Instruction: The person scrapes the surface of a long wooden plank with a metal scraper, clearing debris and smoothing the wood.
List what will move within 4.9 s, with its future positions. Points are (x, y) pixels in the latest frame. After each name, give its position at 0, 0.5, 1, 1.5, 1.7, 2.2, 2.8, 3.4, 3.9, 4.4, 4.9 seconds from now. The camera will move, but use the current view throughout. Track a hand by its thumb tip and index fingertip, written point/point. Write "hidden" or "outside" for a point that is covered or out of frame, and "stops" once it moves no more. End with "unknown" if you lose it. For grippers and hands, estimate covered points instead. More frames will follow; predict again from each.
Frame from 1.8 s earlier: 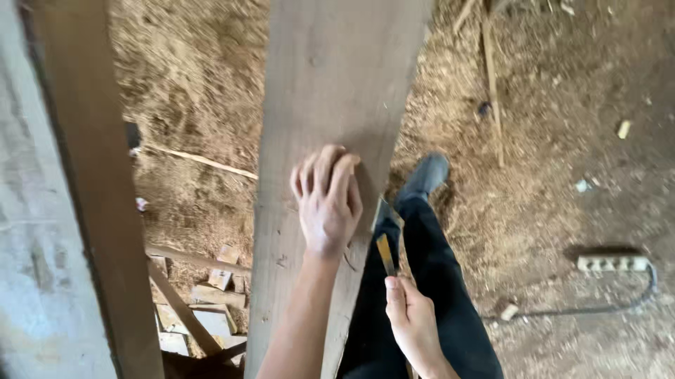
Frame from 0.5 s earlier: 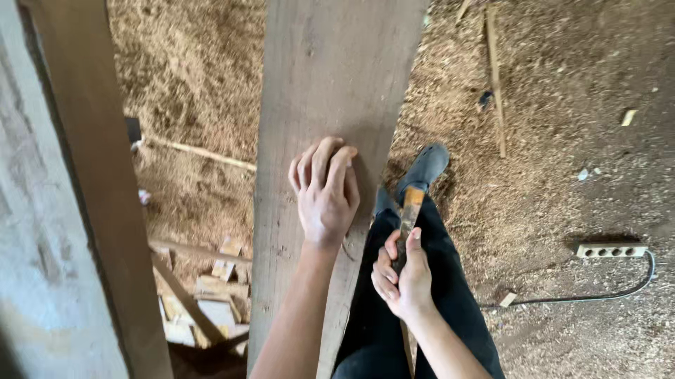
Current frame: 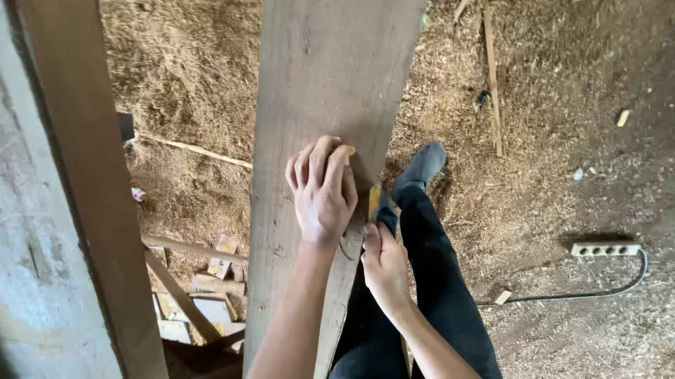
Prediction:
metal scraper with yellow-stained blade: (373, 213) (389, 222) (387, 190) (382, 213) (388, 213) (420, 216) (425, 224) (419, 221) (423, 213) (427, 213) (389, 201)
left hand: (347, 168)/(351, 153) (348, 159)/(352, 142) (348, 163)/(352, 148) (350, 168)/(354, 153) (348, 166)/(352, 152) (378, 188)/(382, 167) (385, 186)/(384, 181) (385, 157)/(381, 149) (391, 180)/(395, 175) (401, 171)/(395, 167) (360, 158)/(360, 143)
right hand: (378, 238)/(373, 251) (388, 239)/(382, 263) (397, 215)/(384, 241) (381, 236)/(379, 260) (393, 225)/(377, 251) (423, 227)/(412, 249) (435, 241)/(421, 263) (423, 239)/(418, 264) (428, 227)/(422, 255) (431, 229)/(425, 256) (389, 219)/(389, 234)

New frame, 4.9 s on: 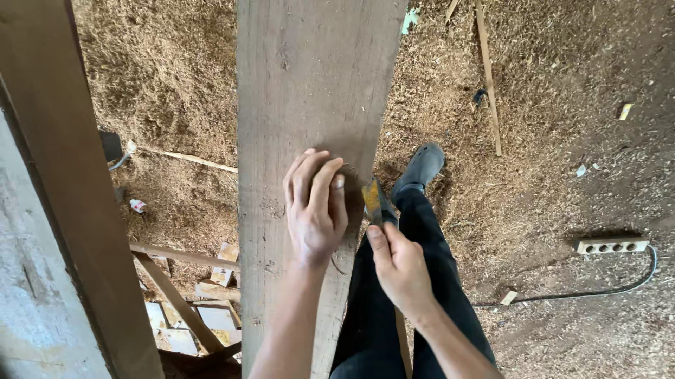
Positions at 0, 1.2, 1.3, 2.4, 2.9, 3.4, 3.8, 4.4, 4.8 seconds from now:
metal scraper with yellow-stained blade: (374, 212) (376, 211) (372, 219) (376, 202) (375, 212) (376, 213) (371, 223) (368, 224) (374, 239)
right hand: (374, 230)/(377, 244) (369, 228)/(370, 249) (370, 233)/(368, 252) (371, 217)/(358, 230) (370, 234)/(371, 257) (372, 233)/(367, 251) (367, 244)/(365, 263) (365, 242)/(361, 254) (372, 253)/(377, 276)

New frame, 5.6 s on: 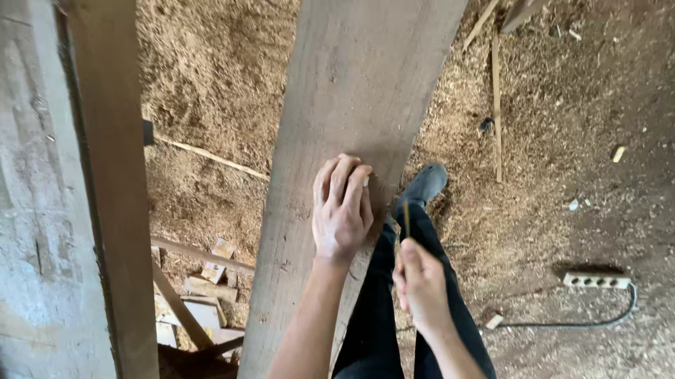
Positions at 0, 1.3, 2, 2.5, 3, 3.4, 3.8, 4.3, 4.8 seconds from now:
metal scraper with yellow-stained blade: (407, 228) (402, 220) (417, 213) (387, 213) (397, 213) (391, 216) (445, 205) (393, 214) (420, 217)
left hand: (362, 179)/(366, 165) (362, 181)/(366, 165) (365, 178)/(370, 163) (361, 179)/(365, 163) (364, 181)/(366, 164) (366, 184)/(370, 169) (361, 178)/(367, 163) (371, 179)/(371, 166) (378, 181)/(375, 168)
right hand: (407, 240)/(396, 264) (411, 231)/(394, 256) (428, 215)/(405, 242) (382, 235)/(379, 250) (395, 227)/(387, 252) (389, 241)/(379, 256) (448, 220)/(425, 246) (400, 228)/(390, 255) (430, 232)/(414, 260)

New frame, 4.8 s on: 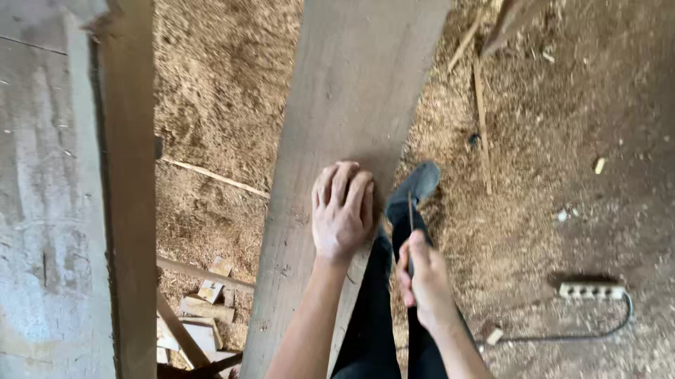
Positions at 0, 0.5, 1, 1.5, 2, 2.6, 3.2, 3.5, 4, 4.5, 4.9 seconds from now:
metal scraper with yellow-stained blade: (411, 221) (383, 220) (387, 223) (385, 231) (383, 223) (396, 230) (396, 225) (397, 214) (392, 214) (385, 246) (378, 244)
left hand: (371, 187)/(369, 175) (365, 188)/(366, 175) (362, 189)/(368, 174) (364, 191)/(366, 176) (366, 189)/(370, 174) (357, 192)/(367, 173) (359, 189)/(366, 174) (360, 192)/(367, 177) (356, 191)/(365, 175) (358, 198)/(361, 185) (352, 213)/(355, 196)
right hand: (422, 235)/(407, 262) (387, 241)/(382, 266) (384, 239)/(380, 263) (382, 240)/(374, 263) (385, 243)/(378, 266) (402, 246)/(391, 274) (401, 233)/(391, 256) (396, 230)/(383, 243) (401, 230)/(390, 256) (384, 249)/(375, 269) (374, 266)/(365, 281)

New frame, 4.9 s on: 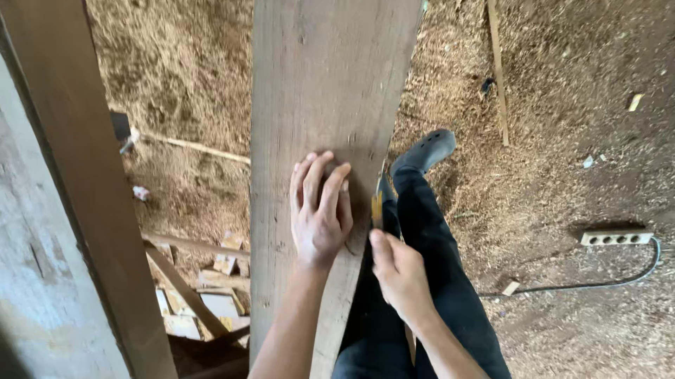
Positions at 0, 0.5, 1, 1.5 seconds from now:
metal scraper with yellow-stained blade: (378, 218) (377, 227) (374, 269) (377, 234)
left hand: (342, 186)/(343, 167) (339, 191)/(342, 172) (340, 192)/(346, 174) (328, 198)/(334, 180)
right hand: (374, 243)/(366, 258) (375, 244)/(372, 271) (371, 282)/(370, 308) (370, 261)/(364, 283)

